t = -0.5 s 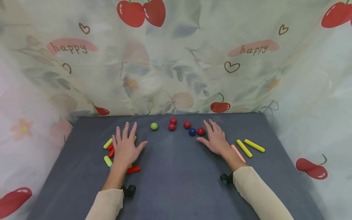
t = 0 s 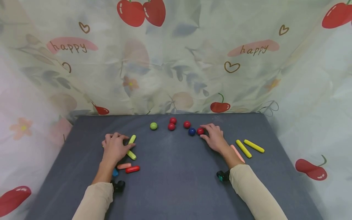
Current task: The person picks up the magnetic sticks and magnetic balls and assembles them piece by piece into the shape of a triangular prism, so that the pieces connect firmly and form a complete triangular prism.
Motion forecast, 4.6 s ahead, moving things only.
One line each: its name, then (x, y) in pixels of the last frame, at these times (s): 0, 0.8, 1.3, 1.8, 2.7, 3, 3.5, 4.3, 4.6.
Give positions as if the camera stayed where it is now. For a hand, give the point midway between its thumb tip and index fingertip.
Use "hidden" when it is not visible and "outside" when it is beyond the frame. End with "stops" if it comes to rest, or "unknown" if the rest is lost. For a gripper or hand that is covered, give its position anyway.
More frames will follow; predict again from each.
red magnetic ball: (201, 131) (198, 145) (189, 155) stops
short lime-green magnetic stick: (132, 140) (160, 147) (180, 156) (183, 155) stops
green magnetic ball: (153, 126) (153, 126) (153, 126) (153, 126) (164, 150) (170, 156) stops
short lime-green magnetic stick: (131, 155) (131, 155) (131, 155) (131, 155) (131, 155) (131, 155) (131, 155) (150, 141) (170, 140)
left hand: (133, 140) (159, 147) (177, 155) (155, 127) (166, 148) (173, 155) (143, 147) (151, 142) (169, 139)
right hand: (199, 130) (196, 143) (186, 153) stops

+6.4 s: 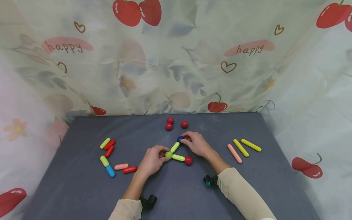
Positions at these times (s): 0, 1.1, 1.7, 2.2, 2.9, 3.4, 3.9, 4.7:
red magnetic ball: (189, 161) (189, 161) (189, 161) hidden hidden (167, 154) stops
green magnetic ball: (169, 155) (177, 137) stops
blue magnetic ball: (180, 139) (189, 151) stops
short red magnetic stick: (130, 170) hidden (133, 169) (174, 148) (177, 152) stops
short pink magnetic stick: (121, 166) (121, 166) (121, 166) (121, 166) (121, 166) (121, 166) (121, 166) (146, 141)
left hand: (170, 153) (155, 153) (138, 165) (175, 147) (178, 150) (166, 147) (127, 156) (149, 141)
right hand: (181, 137) (187, 151) stops

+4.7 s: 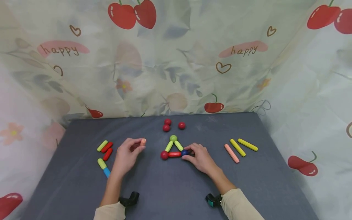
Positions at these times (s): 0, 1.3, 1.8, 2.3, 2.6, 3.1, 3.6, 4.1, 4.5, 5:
red magnetic ball: (164, 155) (164, 155) (164, 155) (164, 155) (164, 155) (166, 153) (171, 148) (172, 143) (178, 139) (178, 139)
short lime-green magnetic stick: (169, 146) (169, 146) (169, 146) (169, 146) (169, 146) (169, 146) (180, 145) (182, 144) stops
green magnetic ball: (173, 139) (173, 139) (173, 139) (173, 139) (173, 139) (173, 139) (188, 141) (191, 148) (190, 152) (190, 152)
short lime-green magnetic stick: (179, 145) (179, 145) (179, 145) (179, 145) (179, 145) (179, 145) (187, 150) (184, 154) (180, 154) (180, 154)
blue magnetic ball: (185, 153) (185, 153) (186, 152) (186, 153) (186, 152) (186, 152) (186, 160) (176, 161) (170, 154) (170, 156)
short red magnetic stick: (175, 155) (175, 155) (175, 155) (175, 155) (175, 155) (175, 155) (178, 154) (175, 151) (175, 146) (175, 146)
short pink magnetic stick: (143, 142) (165, 150) (165, 150) (165, 150) (166, 148) (168, 146) (170, 143) (173, 138) (179, 134) (179, 134)
red magnetic ball: (166, 128) (166, 128) (167, 128) (163, 137) (163, 143) (163, 143) (170, 137) (173, 132) (180, 128) (180, 128)
left hand: (146, 142) (164, 126) (168, 128) (165, 136) (165, 143) (165, 152) (172, 152) (177, 154) (171, 149) (115, 144)
right hand: (183, 152) (183, 152) (184, 152) (184, 151) (184, 151) (184, 152) (187, 142) (189, 146) (188, 151) (188, 152)

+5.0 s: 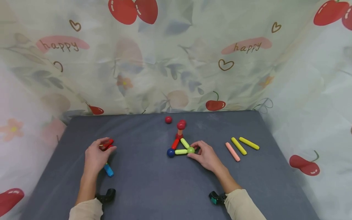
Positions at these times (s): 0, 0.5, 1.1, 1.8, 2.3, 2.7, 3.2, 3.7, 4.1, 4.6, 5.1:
red magnetic ball: (179, 136) (179, 136) (179, 136) (179, 136) (179, 136) (179, 136) (179, 136) (179, 136) (179, 136) (169, 141) (166, 148)
short lime-green magnetic stick: (185, 143) (185, 143) (185, 143) (185, 143) (185, 143) (185, 143) (185, 143) (185, 143) (181, 139) (179, 140) (172, 138)
green magnetic ball: (191, 150) (191, 151) (191, 151) (191, 151) (191, 151) (191, 151) (191, 151) (191, 150) (190, 141) (188, 139) (175, 131)
short lime-green magnetic stick: (181, 152) (181, 152) (181, 152) (181, 152) (181, 152) (181, 152) (181, 152) (181, 152) (185, 147) (185, 144) (181, 138)
blue magnetic ball: (171, 153) (171, 153) (171, 153) (171, 153) (171, 153) (171, 153) (171, 153) (171, 153) (171, 153) (180, 156) (187, 146)
short pink magnetic stick: (180, 132) (180, 132) (180, 132) (180, 132) (180, 132) (180, 132) (180, 132) (180, 132) (180, 132) (170, 136) (166, 145)
red magnetic ball: (181, 126) (181, 126) (181, 126) (181, 126) (181, 126) (181, 126) (181, 126) (181, 126) (181, 126) (169, 130) (166, 138)
short red magnetic stick: (109, 149) (110, 146) (163, 143) (173, 148) (173, 148) (173, 148) (173, 148) (173, 148) (173, 148) (180, 154) (188, 143)
red magnetic ball: (168, 120) (168, 120) (168, 120) (168, 120) (169, 120) (166, 117) (166, 137) (169, 143) (178, 148) (180, 149) (190, 137)
left hand: (115, 141) (116, 144) (166, 142) (167, 138) (169, 116) (169, 115) (168, 136) (170, 140) (167, 134) (172, 137) (170, 145)
right hand: (188, 150) (189, 150) (189, 149) (189, 150) (189, 150) (189, 150) (189, 150) (189, 150) (191, 138) (179, 153) (188, 143)

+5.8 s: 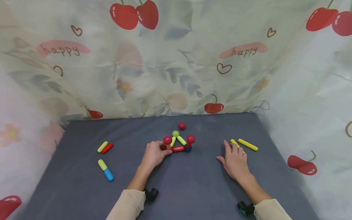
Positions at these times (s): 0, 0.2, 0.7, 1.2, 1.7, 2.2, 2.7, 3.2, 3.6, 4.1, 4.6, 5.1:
long pink magnetic stick: (217, 139) (212, 135) (199, 124) (179, 132) (178, 141) (177, 143) (180, 144) stops
short red magnetic stick: (107, 148) (107, 148) (107, 148) (107, 148) (107, 148) (107, 148) (107, 148) (107, 148) (108, 146) (126, 135) (173, 128) (179, 136)
left hand: (171, 148) (171, 148) (170, 148) (171, 148) (171, 147) (172, 148) (171, 148) (144, 137) (112, 144) (129, 135) (175, 127) (183, 135)
right hand: (219, 147) (218, 147) (197, 123) (177, 132) (177, 141) (176, 139) (185, 145) stops

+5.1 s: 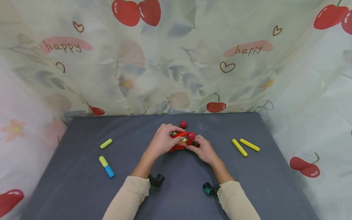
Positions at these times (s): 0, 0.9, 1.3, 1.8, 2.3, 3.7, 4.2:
short lime-green magnetic stick: (174, 139) (174, 139) (179, 141) (185, 145) (185, 151) (189, 149) (189, 149)
green magnetic ball: (177, 132) (177, 132) (186, 140) (191, 153) (180, 160) (184, 158) (184, 158)
short lime-green magnetic stick: (184, 139) (184, 139) (184, 146) (181, 154) (175, 151) (179, 147) (179, 147)
blue magnetic ball: hidden hidden (179, 159) (175, 151) (171, 144) (175, 141) (175, 141)
short red magnetic stick: (179, 148) (179, 148) (172, 151) (177, 147) (181, 144) (186, 142) (186, 142)
red magnetic ball: (169, 138) (169, 137) (167, 133) (180, 128) (192, 134) (197, 133) (197, 133)
short red magnetic stick: (190, 142) (189, 143) (182, 147) (172, 152) (171, 139) (176, 136) (176, 136)
red magnetic ball: (191, 136) (191, 136) (180, 149) (171, 146) (170, 133) (176, 130) (176, 130)
long pink magnetic stick: (182, 144) (182, 144) (172, 147) (176, 143) (180, 139) (186, 137) (186, 137)
short red magnetic stick: (180, 134) (180, 137) (173, 140) (176, 137) (181, 133) (187, 131) (187, 131)
short lime-green magnetic stick: (106, 144) (106, 144) (106, 144) (106, 144) (106, 144) (165, 144) (183, 152)
left hand: (184, 134) (171, 139) (171, 148) (172, 147) (170, 139) (166, 142) (184, 151)
right hand: (186, 143) (186, 145) (184, 151) (187, 151) (189, 142) (193, 141) (193, 140)

